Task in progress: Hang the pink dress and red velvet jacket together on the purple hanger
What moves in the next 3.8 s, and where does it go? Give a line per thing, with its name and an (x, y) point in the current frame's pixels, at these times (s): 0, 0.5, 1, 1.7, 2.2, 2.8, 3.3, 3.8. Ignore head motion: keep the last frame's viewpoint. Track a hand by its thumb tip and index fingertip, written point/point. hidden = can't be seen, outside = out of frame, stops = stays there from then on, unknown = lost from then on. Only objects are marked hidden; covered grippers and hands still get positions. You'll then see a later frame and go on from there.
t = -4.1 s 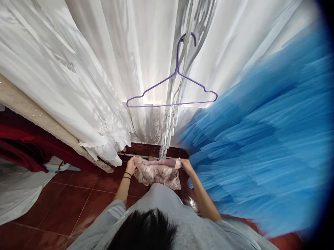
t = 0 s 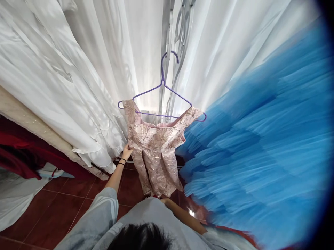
red velvet jacket: hidden hidden (167, 172) (160, 169) (157, 184) (147, 169) (133, 163) (137, 159)

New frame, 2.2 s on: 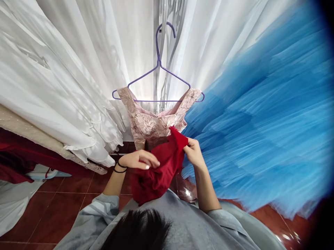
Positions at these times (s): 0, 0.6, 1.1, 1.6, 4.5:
red velvet jacket: (159, 169) (147, 157) (132, 153) (136, 148) (141, 116)
left hand: (150, 165)/(158, 162) (140, 134)/(138, 134) (121, 137)/(122, 138) (86, 141)/(85, 132) (125, 116)/(115, 106)
right hand: (177, 140)/(176, 145) (152, 154)/(158, 148) (138, 167)/(142, 153) (176, 141)/(174, 134) (132, 110)/(132, 110)

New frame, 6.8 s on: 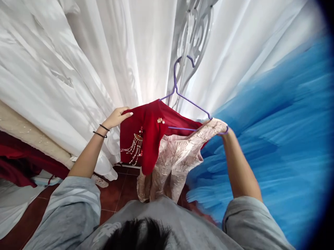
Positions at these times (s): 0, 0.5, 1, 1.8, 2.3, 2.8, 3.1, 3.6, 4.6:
red velvet jacket: (146, 132) (150, 130) (156, 131) (162, 133) (162, 130) (159, 130) (163, 133) (172, 125) (173, 123)
left hand: (134, 114)/(132, 116) (137, 118)/(132, 119) (134, 124)/(128, 124) (132, 121)/(129, 121) (132, 121)/(130, 120) (131, 120)/(130, 119) (131, 121)/(131, 120) (130, 124)/(128, 123) (131, 125)/(129, 125)

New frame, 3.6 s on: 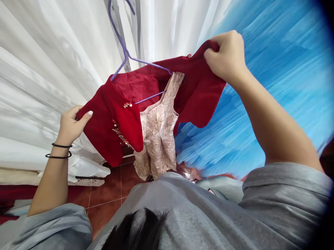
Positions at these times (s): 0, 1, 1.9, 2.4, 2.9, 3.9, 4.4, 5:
red velvet jacket: (138, 101) (140, 98) (142, 99) (141, 101) (142, 108) (139, 112) (136, 116) (140, 120)
left hand: (91, 113)/(89, 113) (91, 114)/(90, 115) (106, 107)/(95, 94) (156, 96)/(148, 96) (145, 92)/(144, 101) (92, 87)/(93, 85) (117, 106)/(120, 96) (127, 96)/(132, 99)
right hand: (207, 55)/(200, 59) (152, 110)/(146, 104) (142, 130)/(138, 117) (173, 127)/(170, 129) (172, 136)/(171, 136) (168, 76)/(166, 75) (153, 91)/(147, 84) (119, 105)/(123, 110)

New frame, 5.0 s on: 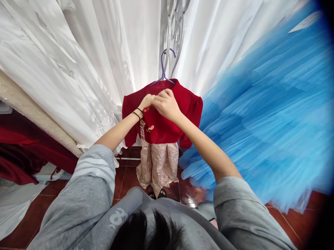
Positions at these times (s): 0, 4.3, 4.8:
pink brocade dress: (158, 165) (160, 143) (159, 141)
right hand: (153, 104)/(153, 109) (194, 97)/(191, 95) (195, 99)/(193, 98)

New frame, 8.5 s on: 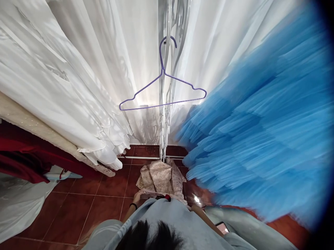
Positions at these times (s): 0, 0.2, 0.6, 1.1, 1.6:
pink brocade dress: hidden hidden (165, 179) (158, 156) (156, 148)

